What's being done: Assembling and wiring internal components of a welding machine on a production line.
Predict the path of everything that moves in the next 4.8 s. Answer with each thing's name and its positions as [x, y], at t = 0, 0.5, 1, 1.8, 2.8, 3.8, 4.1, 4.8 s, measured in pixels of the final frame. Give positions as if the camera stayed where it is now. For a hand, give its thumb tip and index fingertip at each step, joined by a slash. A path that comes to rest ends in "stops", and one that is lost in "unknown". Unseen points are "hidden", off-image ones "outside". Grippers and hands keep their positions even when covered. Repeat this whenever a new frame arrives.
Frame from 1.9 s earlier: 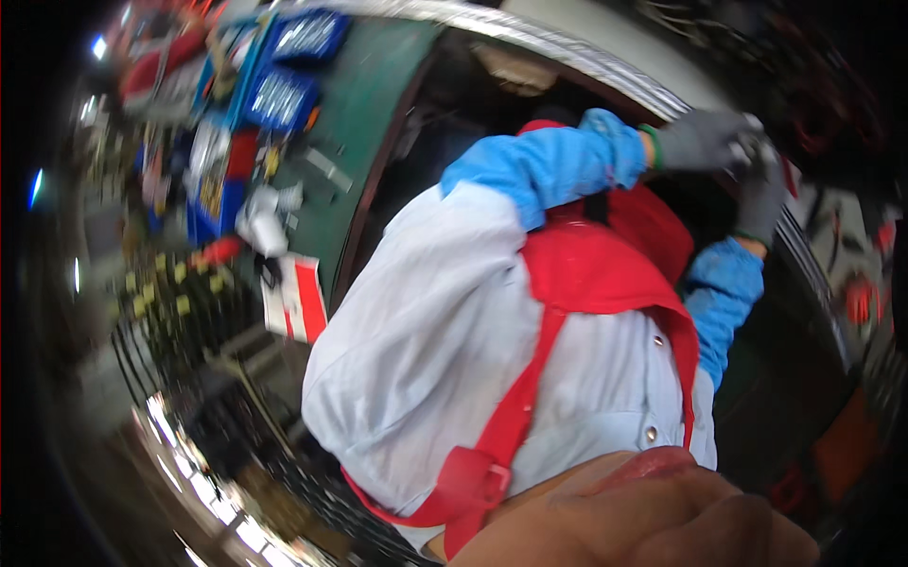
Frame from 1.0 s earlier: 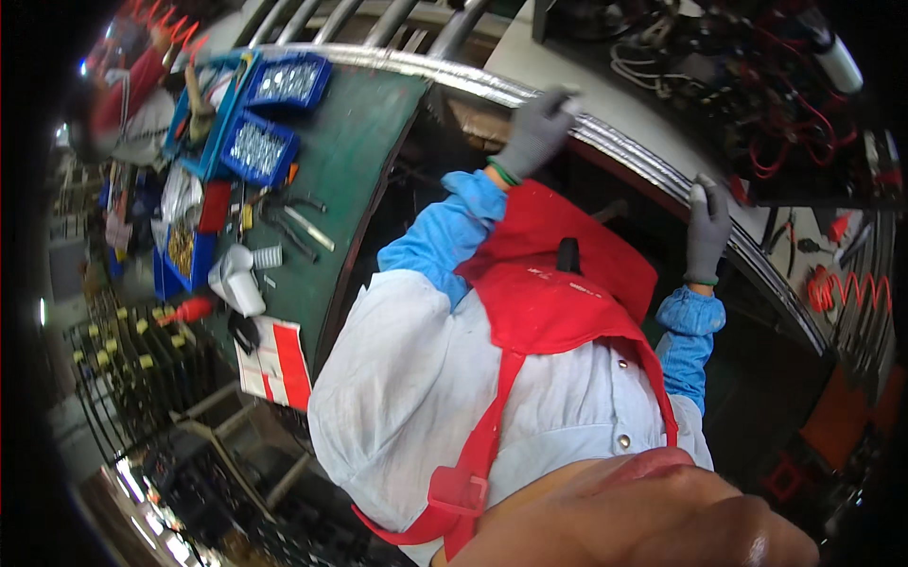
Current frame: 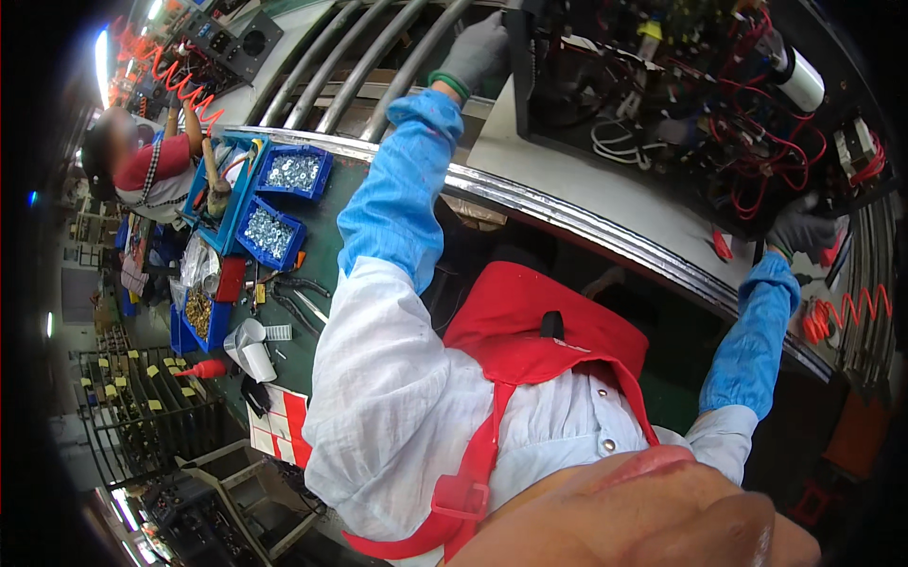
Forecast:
open black welding machine: [695, 99] [672, 82] [637, 71] [650, 90] [706, 70] stops
left hand: [508, 42]/[515, 28] [514, 43]/[521, 62] [520, 56]/[516, 55] [511, 40]/[514, 59] [501, 52]/[512, 41] [493, 59]/[502, 37] [504, 57]/[520, 40] [542, 52]/[549, 38]
right hand: [807, 184]/[835, 208] [651, 33]/outside outside outside [501, 4]/[509, 5] [494, 9]/[501, 9] [499, 11]/[503, 10] [537, 11]/[542, 9]

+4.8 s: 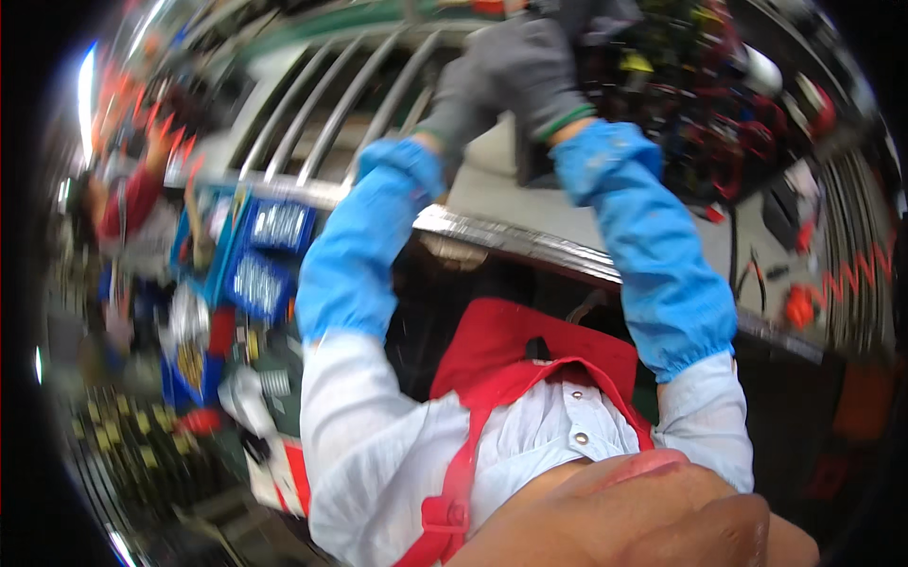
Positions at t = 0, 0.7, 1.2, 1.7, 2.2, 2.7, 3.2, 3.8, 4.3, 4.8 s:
open black welding machine: [674, 99] [670, 131] [641, 139] [604, 150] [632, 102] [631, 85] [627, 83] [635, 76] [620, 96] [625, 103]
black-handled pliers: hidden [269, 359] [331, 271] [421, 171] [513, 91] [515, 83] [522, 95] [516, 92] [516, 86] [520, 86]
left hand: [520, 88]/[526, 74] [311, 300]/[300, 302] [261, 354]/[262, 358] [271, 191]/[269, 181] [522, 118]/[504, 94] [523, 112]/[519, 105] [534, 117]/[530, 117] [516, 108]/[514, 96] [528, 109]/[519, 99] [527, 113]/[522, 110]
right hand: [515, 50]/[520, 47] [509, 21]/[511, 11] unknown

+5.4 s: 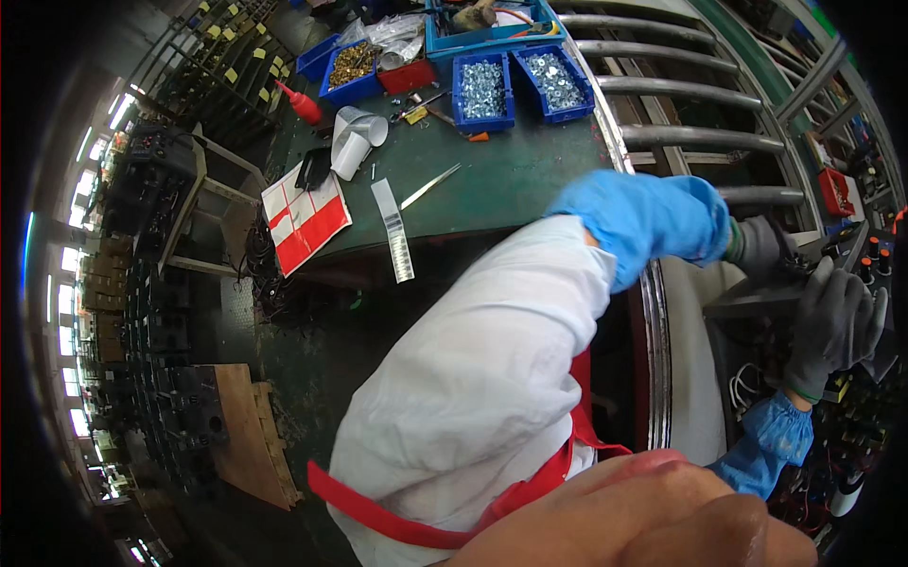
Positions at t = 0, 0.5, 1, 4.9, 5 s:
open black welding machine: [816, 390] [815, 382] [810, 384] [830, 371] [830, 377]
left hand: [770, 279]/[775, 262] [760, 278]/[764, 267] [762, 286]/[755, 286] [764, 277]/[788, 263] [766, 282]/[769, 268]

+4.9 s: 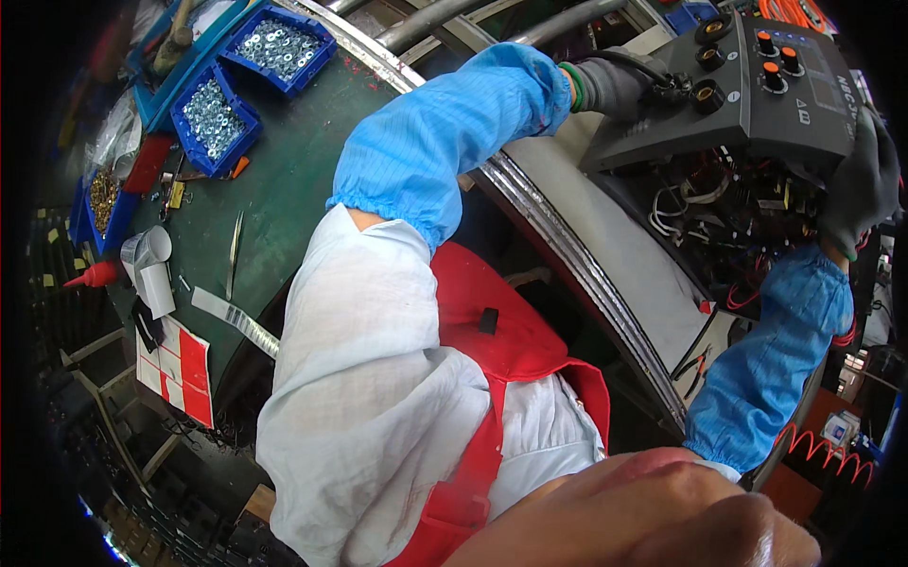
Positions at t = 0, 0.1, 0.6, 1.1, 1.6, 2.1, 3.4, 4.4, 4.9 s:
open black welding machine: [752, 163] [755, 168] [738, 166] [714, 164] [734, 212] [739, 230] [672, 150] [701, 113] [693, 112]
black-handled pliers: [661, 94] [666, 94] [482, 96] [248, 174] [283, 174] stops
left hand: [639, 105]/[661, 80] [644, 110]/[640, 94] outside [276, 184]/[249, 155] [552, 217]/[563, 170] [791, 166]/[817, 136] outside outside outside

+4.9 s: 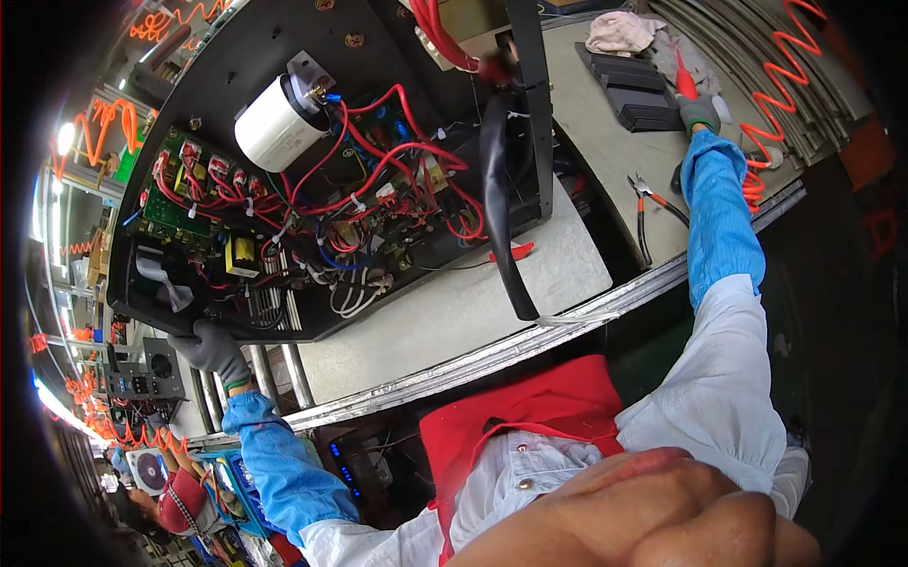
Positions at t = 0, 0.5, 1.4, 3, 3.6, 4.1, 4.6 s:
open black welding machine: [333, 184] [316, 167] [365, 195] [386, 179] [313, 204] [286, 288] [408, 184]
red squeeze bottle with nozzle: [685, 82] [701, 140] [356, 213] [797, 309] hidden hidden [564, 335]
left hand: [192, 322]/[171, 318] [187, 310]/[171, 307] [206, 299]/[190, 292] [223, 289]/[226, 289] [211, 337]/[199, 330] [236, 548]/[230, 547] [228, 285]/[214, 280]
right hand: [676, 94]/[697, 98] [730, 157]/[696, 143] [379, 231]/[393, 118] [800, 302]/[799, 288] [344, 306]/[345, 312] [353, 362]/[354, 376] [596, 314]/[573, 316]

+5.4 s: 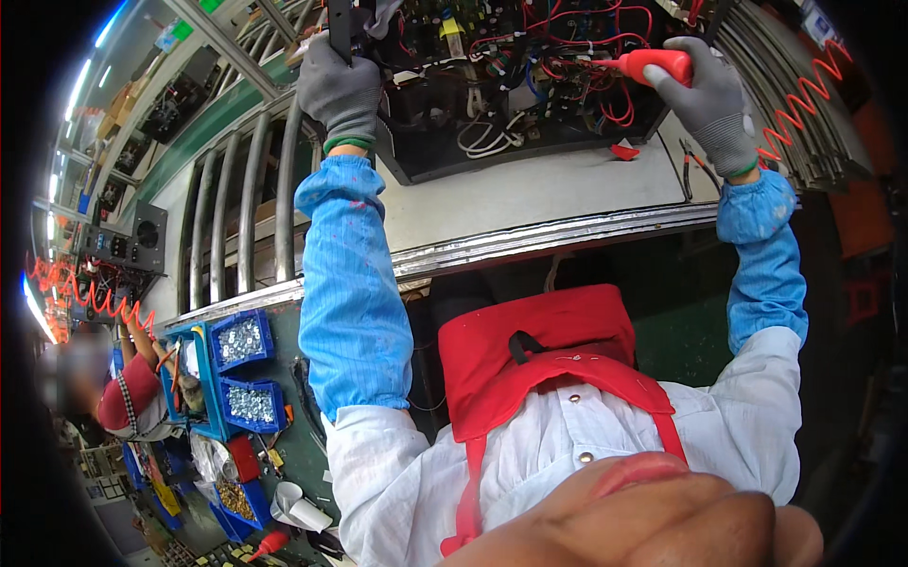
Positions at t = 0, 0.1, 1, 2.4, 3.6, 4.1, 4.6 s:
red squeeze bottle with nozzle: [653, 65] [645, 63] [633, 56] [637, 55] [633, 55] [639, 61] [621, 64]
left hand: [349, 49]/[335, 42] [349, 48]/[335, 41] [344, 55]/[330, 46] [347, 52]/[333, 39] [348, 54]/[332, 38] [344, 59]/[331, 43] [333, 69]/[319, 50]
right hand: [653, 68]/[670, 44] [641, 67]/[659, 43] [628, 55]/[646, 38] [634, 55]/[649, 36] [629, 56]/[644, 35] [638, 61]/[654, 43] [619, 64]/[638, 46]

